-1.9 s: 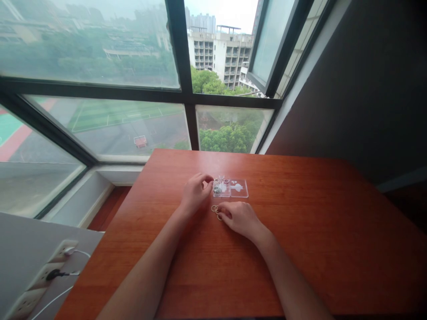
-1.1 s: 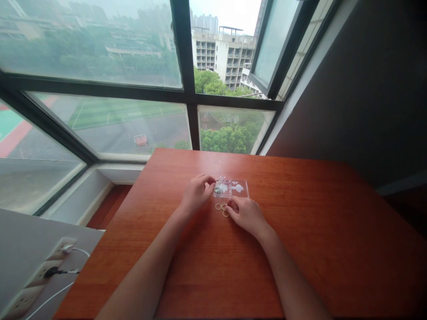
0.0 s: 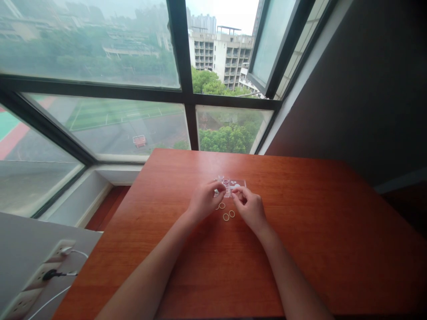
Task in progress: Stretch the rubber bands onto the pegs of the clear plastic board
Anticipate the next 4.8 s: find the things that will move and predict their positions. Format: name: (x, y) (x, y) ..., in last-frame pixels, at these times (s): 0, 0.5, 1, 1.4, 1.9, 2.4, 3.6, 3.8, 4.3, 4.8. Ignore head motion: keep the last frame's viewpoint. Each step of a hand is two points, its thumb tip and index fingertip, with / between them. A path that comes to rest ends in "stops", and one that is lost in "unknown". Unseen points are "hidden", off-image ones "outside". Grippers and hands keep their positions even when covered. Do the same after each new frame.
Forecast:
yellow rubber band: (222, 205) (222, 205) (226, 207) (229, 195) (230, 195) hidden hidden hidden hidden hidden
yellow rubber band: (232, 213) (232, 213) (232, 213) (232, 213) (232, 213) (232, 213) (232, 196) (231, 196) (230, 205) (230, 206)
right hand: (233, 195)/(233, 195) (225, 206)/(224, 204) (228, 206)/(228, 207) (232, 195)/(232, 198) (232, 195)/(232, 197) (234, 203)/(230, 202) (235, 197)/(234, 198) (234, 197)/(233, 197) (233, 203)/(232, 201) (232, 204)/(233, 205)

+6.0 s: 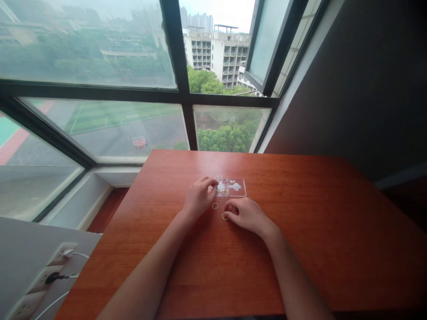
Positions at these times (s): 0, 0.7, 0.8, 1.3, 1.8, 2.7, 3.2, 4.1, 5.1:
yellow rubber band: (225, 216) (228, 205) (228, 202) (228, 196) (226, 192) hidden hidden hidden hidden
yellow rubber band: (215, 205) (215, 205) (215, 205) (215, 205) (215, 205) (223, 209) (224, 210) (227, 212) (231, 196)
left hand: (215, 188)/(218, 187) (217, 191)/(221, 190) (219, 192)/(223, 192) (225, 197)/(227, 199) (220, 191)/(223, 192) (214, 189)/(218, 187) (214, 189)/(218, 188) (215, 190)/(219, 189) (226, 197)/(228, 199)
right hand: (228, 213)/(227, 213) (231, 204)/(230, 205) (231, 202)/(230, 203) (233, 198)/(232, 198) (232, 200)/(229, 198) (227, 209)/(226, 208) (227, 210)/(228, 212) (230, 211)/(230, 212) (234, 196)/(233, 197)

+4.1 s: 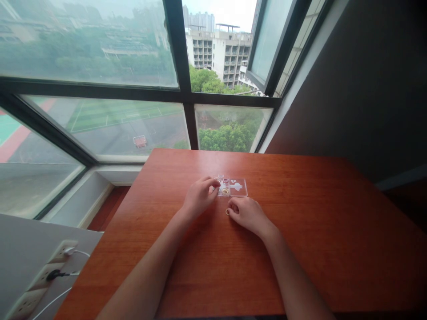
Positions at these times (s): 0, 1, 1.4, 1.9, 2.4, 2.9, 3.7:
yellow rubber band: (228, 212) (232, 196) hidden hidden hidden hidden hidden
left hand: (216, 190)/(220, 189) (227, 196)/(229, 198) (222, 190)/(224, 190) (222, 191)/(217, 174) (221, 197)/(217, 175) (221, 197)/(218, 175) (227, 201)/(224, 179)
right hand: (230, 210)/(230, 211) (235, 196)/(234, 196) (236, 195)/(234, 196) (247, 190)/(247, 185) (243, 193)/(247, 185) (241, 192)/(244, 179) (230, 199)/(226, 188)

